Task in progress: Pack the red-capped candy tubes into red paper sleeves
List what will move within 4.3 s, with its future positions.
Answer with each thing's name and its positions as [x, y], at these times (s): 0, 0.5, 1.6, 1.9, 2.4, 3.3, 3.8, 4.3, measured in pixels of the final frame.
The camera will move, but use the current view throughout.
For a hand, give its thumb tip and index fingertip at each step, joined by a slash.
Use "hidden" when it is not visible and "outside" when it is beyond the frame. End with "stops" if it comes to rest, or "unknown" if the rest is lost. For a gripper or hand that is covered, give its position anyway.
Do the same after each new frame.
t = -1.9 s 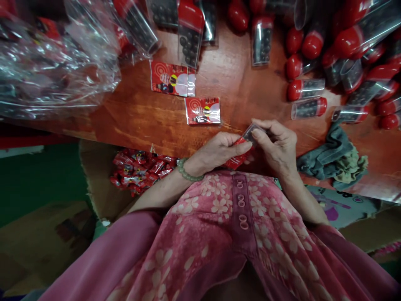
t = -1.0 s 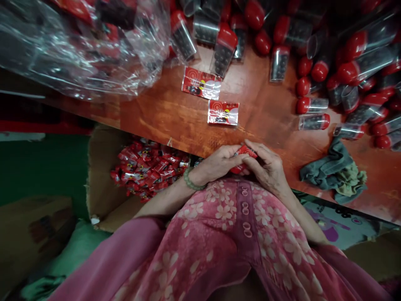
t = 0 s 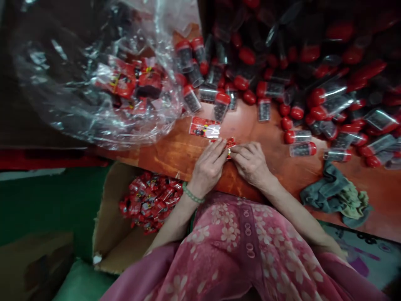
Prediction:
red-capped candy tube: [298, 136] [297, 137] [261, 177] [256, 180] [258, 180] [247, 185] [256, 195] [259, 177]
red printed sleeve: [226, 147] [222, 144] [239, 176] [238, 180] [233, 178] [230, 185] [237, 196] [238, 170]
left hand: [224, 159]/[232, 150] [225, 154]/[227, 150] [242, 178]/[241, 177] [244, 182]/[244, 181] [244, 182]/[243, 182] [243, 189]/[240, 185] [249, 198]/[245, 194] [240, 191]/[237, 168]
right hand: [232, 157]/[225, 157] [287, 143]/[292, 128] [258, 184]/[246, 171] [251, 187]/[242, 175] [250, 186]/[242, 180] [239, 194]/[245, 184] [256, 200]/[252, 192] [257, 181]/[254, 172]

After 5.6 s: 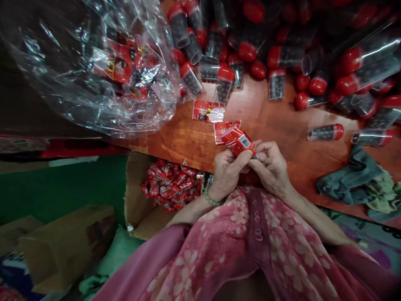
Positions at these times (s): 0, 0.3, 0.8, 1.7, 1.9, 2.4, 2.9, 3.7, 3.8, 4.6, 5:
red-capped candy tube: [246, 147] [241, 156] hidden hidden hidden hidden hidden hidden hidden hidden hidden
red printed sleeve: [237, 140] [237, 152] hidden hidden hidden hidden hidden hidden hidden hidden hidden
red-capped candy tube: [325, 132] [325, 132] [325, 132] [315, 130] [315, 132] [302, 134] [264, 153] [254, 159] [254, 159] [249, 157] [239, 158]
red printed sleeve: [226, 130] [226, 130] [226, 130] [228, 130] [229, 130] [232, 140] [231, 156] [232, 162] [231, 161] [222, 153] [216, 147]
left hand: [251, 150]/[256, 151] [247, 163]/[245, 174] unknown
right hand: [248, 159]/[256, 155] [240, 176]/[254, 161] [237, 142]/[232, 133] [314, 142]/[301, 126] [315, 137]/[302, 126] [299, 139]/[303, 130] [267, 160]/[267, 151] [255, 161]/[256, 156] [255, 160]/[256, 156] [251, 160]/[252, 155] [239, 166]/[240, 163]

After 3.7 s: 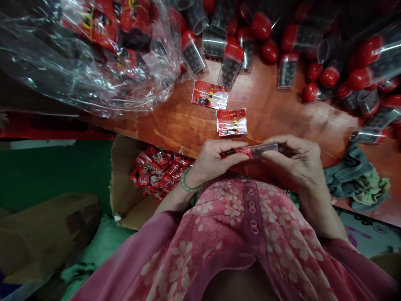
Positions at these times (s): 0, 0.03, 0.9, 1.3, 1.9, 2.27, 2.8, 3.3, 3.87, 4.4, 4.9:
red-capped candy tube: [258, 150] [259, 150] [254, 147] [243, 148] [240, 153] [242, 154] [210, 170] hidden hidden hidden hidden
red printed sleeve: [235, 152] [234, 151] [226, 142] [219, 135] [218, 141] [230, 145] [208, 164] hidden hidden hidden hidden
crumpled grey and green cloth: [357, 177] [357, 177] [357, 177] [357, 177] [357, 177] [357, 177] [357, 177] [351, 173] [357, 174] [349, 168] [340, 168]
left hand: [248, 156]/[250, 148] [247, 155]/[249, 147] [227, 160]/[231, 139] [230, 143]/[235, 145] [232, 146]/[242, 138] [246, 152]/[254, 149] [219, 170]/[224, 170] unknown
right hand: [259, 153]/[260, 148] [259, 152]/[260, 147] [257, 151]/[257, 147] [242, 157]/[243, 154] [237, 160]/[240, 155] [237, 166]/[248, 155] [213, 194]/[223, 168] [332, 180]/[345, 164] [349, 174]/[343, 180] [345, 172]/[346, 152] [337, 177]/[342, 162]

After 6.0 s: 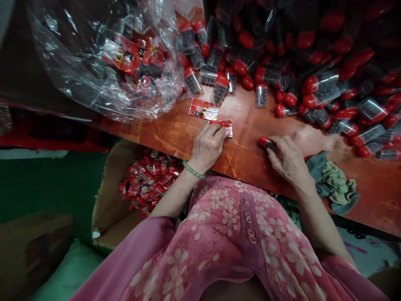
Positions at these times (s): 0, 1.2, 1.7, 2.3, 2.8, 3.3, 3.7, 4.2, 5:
red-capped candy tube: [269, 144] [276, 178] [259, 179] [256, 187] [249, 186] [249, 182] [250, 185] [248, 185] [240, 183]
red printed sleeve: [222, 128] [256, 176] [239, 177] [235, 183] [229, 180] [228, 180] [230, 181] [229, 180] [224, 181]
left hand: [226, 133]/[226, 133] [265, 180]/[263, 177] [249, 181]/[250, 179] [244, 188]/[246, 185] [237, 186]/[237, 186] [234, 182]/[236, 181] [237, 185]/[238, 186] [238, 186]/[230, 193] [234, 190]/[231, 189]
right hand: [270, 148]/[265, 142] [274, 183]/[262, 176] [256, 184]/[245, 180] [251, 192]/[240, 183] [244, 189]/[239, 179] [244, 186]/[239, 177] [244, 189]/[235, 181] [241, 189]/[232, 182] [233, 188]/[229, 181]

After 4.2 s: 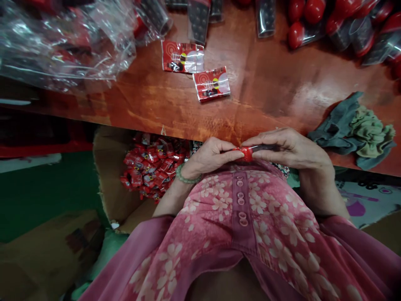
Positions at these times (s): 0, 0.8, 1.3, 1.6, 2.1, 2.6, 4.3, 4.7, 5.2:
red-capped candy tube: [259, 151] [248, 151] [244, 153] [242, 153] [240, 147] [227, 131] hidden hidden hidden
red printed sleeve: [233, 150] [228, 152] [225, 152] [227, 153] [226, 150] [200, 118] hidden hidden hidden
left hand: [247, 156]/[237, 165] [242, 161]/[237, 161] [239, 159]/[236, 158] [237, 159]/[235, 157] [239, 159]/[232, 136] [216, 129]/[221, 128] unknown
right hand: [250, 158]/[239, 152] [241, 159]/[234, 152] [248, 160]/[241, 149] [248, 158]/[241, 153] [245, 152]/[240, 148] [233, 138]/[230, 136] [207, 124]/[212, 121] [225, 97]/[217, 95] [240, 61]/[240, 60]

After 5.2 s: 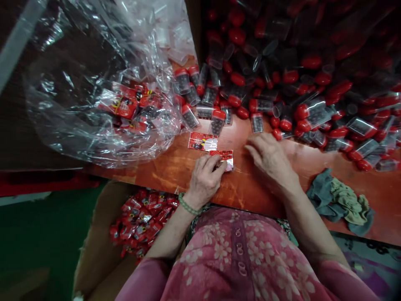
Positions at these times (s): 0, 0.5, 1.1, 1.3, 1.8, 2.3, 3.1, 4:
red-capped candy tube: [257, 122] [257, 132] [258, 163] [254, 163] [250, 177] [248, 184] [239, 190] [242, 190]
red printed sleeve: [222, 160] [224, 159] [223, 161] [224, 161] [227, 176] [228, 184] [223, 190] [227, 191]
left hand: [221, 169]/[228, 164] [225, 165]/[226, 166] [230, 170]/[227, 166] [227, 168]/[226, 167] [232, 182]/[228, 180] [234, 188]/[231, 185] [236, 196]/[234, 192] [243, 199]/[238, 195]
right hand: [243, 149]/[243, 146] [255, 137]/[253, 131] [257, 169]/[252, 160] [253, 169]/[248, 160] [253, 185]/[245, 174] [249, 189]/[241, 182] [241, 196]/[235, 192] [242, 193]/[237, 190]

